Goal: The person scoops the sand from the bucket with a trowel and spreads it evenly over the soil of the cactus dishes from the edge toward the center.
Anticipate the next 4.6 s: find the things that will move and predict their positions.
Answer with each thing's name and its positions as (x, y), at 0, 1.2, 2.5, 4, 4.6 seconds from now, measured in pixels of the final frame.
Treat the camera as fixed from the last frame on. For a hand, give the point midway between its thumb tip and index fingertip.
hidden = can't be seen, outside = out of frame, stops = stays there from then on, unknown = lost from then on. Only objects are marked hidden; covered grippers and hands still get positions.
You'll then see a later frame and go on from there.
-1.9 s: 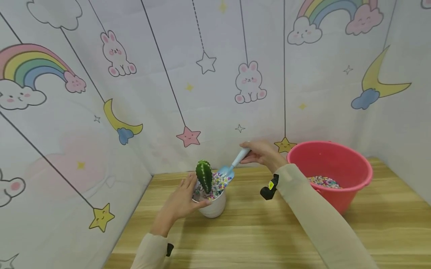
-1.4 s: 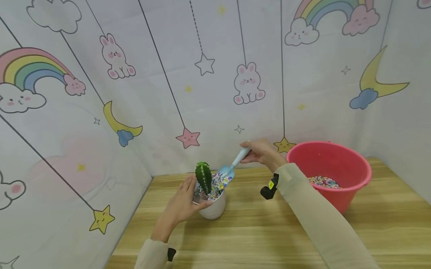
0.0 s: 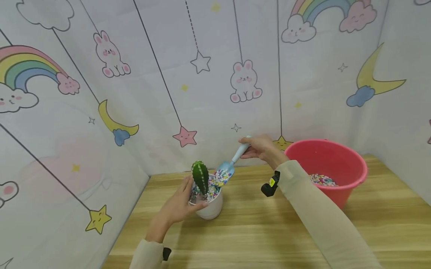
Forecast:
light blue trowel: (232, 163) (230, 163) (224, 160) (292, 136) (316, 138)
left hand: (197, 187) (193, 189) (194, 189) (231, 164) (276, 160)
right hand: (237, 142) (234, 142) (220, 141) (297, 107) (312, 112)

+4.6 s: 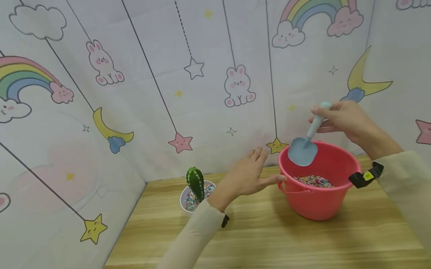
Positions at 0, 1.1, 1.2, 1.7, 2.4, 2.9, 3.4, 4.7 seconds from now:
light blue trowel: (309, 138) (307, 160) (307, 160) (306, 162) (307, 169) (305, 171) (308, 171) (315, 164)
left hand: (271, 162) (290, 165) stops
right hand: (304, 113) (292, 147) (293, 149) (294, 150) (293, 156) (291, 158) (292, 159) (304, 144)

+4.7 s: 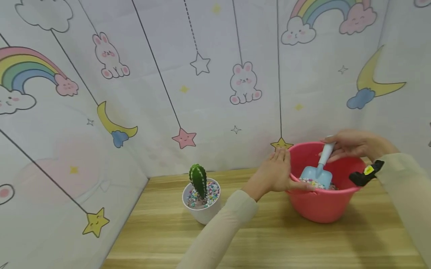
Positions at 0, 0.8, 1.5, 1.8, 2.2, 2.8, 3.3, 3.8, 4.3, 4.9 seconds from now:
light blue trowel: (321, 165) (324, 153) (326, 146) (326, 146) (325, 146) (324, 146) (312, 146) (290, 147) (269, 149) (244, 158)
left hand: (296, 167) (295, 166) (294, 165) (294, 165) (291, 163) (256, 154) (202, 151) (182, 172) (188, 184) (194, 188)
right hand: (311, 145) (324, 135) (330, 128) (330, 128) (328, 128) (327, 127) (316, 126) (293, 127) (272, 132) (250, 138)

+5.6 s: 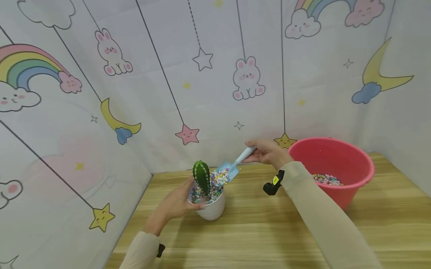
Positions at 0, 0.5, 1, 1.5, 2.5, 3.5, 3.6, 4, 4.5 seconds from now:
white pot with cactus: (207, 194) (209, 196) (209, 196) (209, 198) (210, 199) stops
right hand: (241, 144) (239, 146) (236, 146) (240, 146) (240, 145) (241, 142) (240, 142) (237, 141) (230, 143)

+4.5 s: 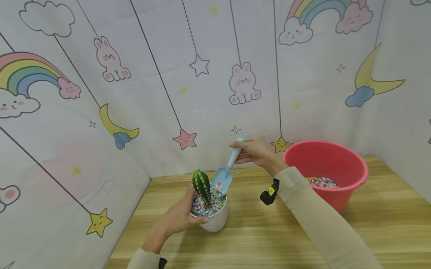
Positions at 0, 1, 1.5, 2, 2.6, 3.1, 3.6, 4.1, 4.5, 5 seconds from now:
light blue trowel: (228, 167) (232, 161) (252, 150) (290, 140) (319, 136) (322, 141) (318, 163) (317, 169) (321, 171) (316, 172)
left hand: (200, 197) (200, 198) (186, 176) (217, 159) (264, 161) (286, 159) (296, 165) stops
right hand: (227, 146) (230, 139) (253, 125) (294, 114) (314, 110) (310, 121) (298, 146) (301, 154) (303, 156) (298, 160)

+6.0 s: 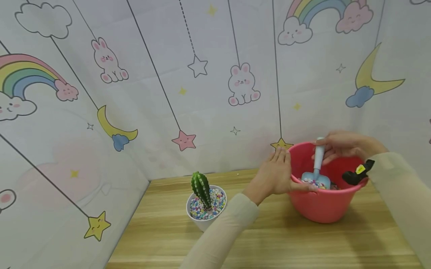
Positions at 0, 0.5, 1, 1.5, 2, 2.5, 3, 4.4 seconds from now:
light blue trowel: (317, 167) (322, 164) (327, 153) (327, 142) (325, 142) (324, 144) (325, 144) (287, 147)
right hand: (306, 149) (317, 142) (327, 134) (330, 125) (329, 122) (327, 123) (327, 125) (290, 128)

